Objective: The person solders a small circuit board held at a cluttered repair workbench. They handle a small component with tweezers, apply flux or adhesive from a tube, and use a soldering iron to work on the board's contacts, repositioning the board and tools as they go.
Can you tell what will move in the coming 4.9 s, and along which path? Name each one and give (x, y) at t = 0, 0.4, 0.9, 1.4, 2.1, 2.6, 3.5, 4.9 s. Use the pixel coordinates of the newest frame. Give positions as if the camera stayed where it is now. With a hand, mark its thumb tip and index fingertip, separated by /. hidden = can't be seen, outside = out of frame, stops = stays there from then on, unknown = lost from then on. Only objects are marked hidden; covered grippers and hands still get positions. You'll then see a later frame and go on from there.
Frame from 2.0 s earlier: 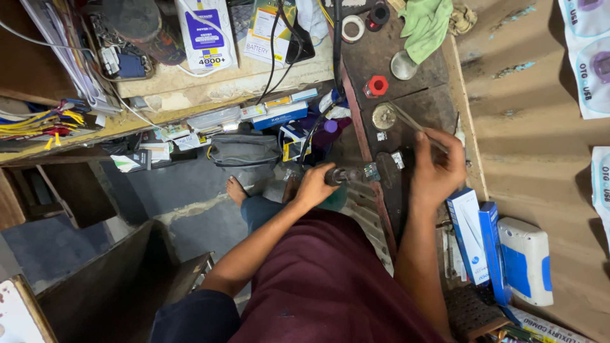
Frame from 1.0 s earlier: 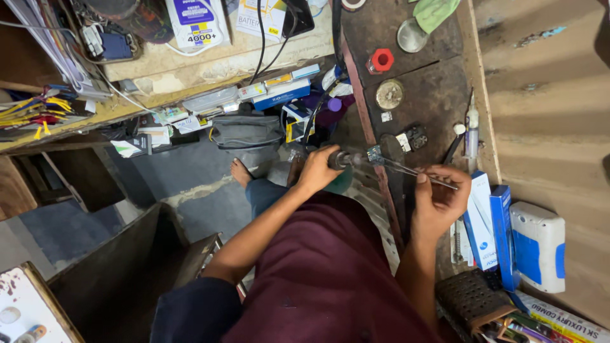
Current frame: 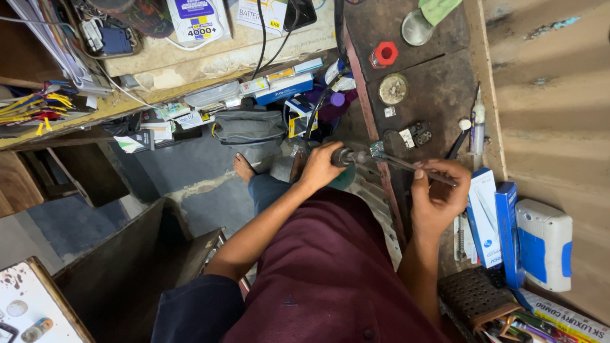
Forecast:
metal tweezers: (418, 170) (418, 169) (461, 187) (473, 164) (448, 164) (436, 219) (415, 286) (423, 219)
right hand: (420, 171)/(438, 165) (420, 170)/(438, 165) (465, 186)/(496, 191) (470, 160)/(487, 164) (449, 166)/(466, 168) (421, 211)/(432, 209) (394, 296)/(395, 297) (407, 202)/(412, 196)

